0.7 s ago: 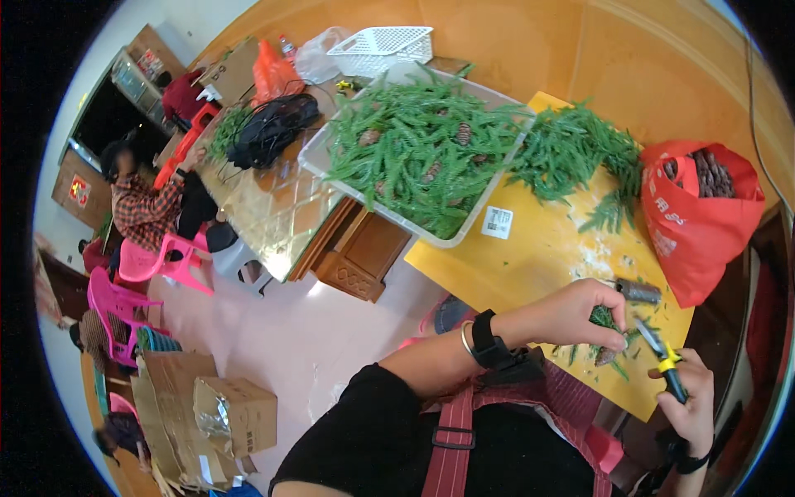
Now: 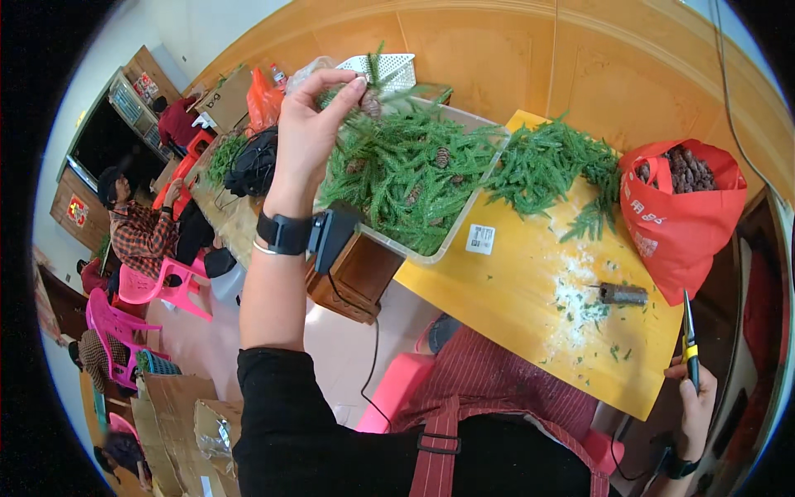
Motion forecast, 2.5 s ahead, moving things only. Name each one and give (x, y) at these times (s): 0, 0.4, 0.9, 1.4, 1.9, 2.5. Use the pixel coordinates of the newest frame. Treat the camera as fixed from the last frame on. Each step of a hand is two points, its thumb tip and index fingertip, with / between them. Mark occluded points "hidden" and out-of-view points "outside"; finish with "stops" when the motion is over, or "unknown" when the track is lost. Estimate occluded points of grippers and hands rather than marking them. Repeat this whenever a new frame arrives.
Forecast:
yellow and black pliers: (691, 345) (685, 349) (657, 350) (636, 341) (664, 331) (664, 331)
artificial pine sprig with pine cone: hidden hidden hidden (388, 119) (554, 265) (552, 270)
left hand: (359, 88)/(359, 80) (369, 117)/(369, 105) (390, 167)/(383, 135) (377, 127)/(383, 111) (525, 257)/(536, 234) (551, 289)/(550, 257)
right hand: (684, 380)/(674, 377) (680, 383)/(670, 380) (661, 378)/(660, 379) (634, 379)/(642, 367) (590, 292)/(597, 247) (566, 279)/(572, 254)

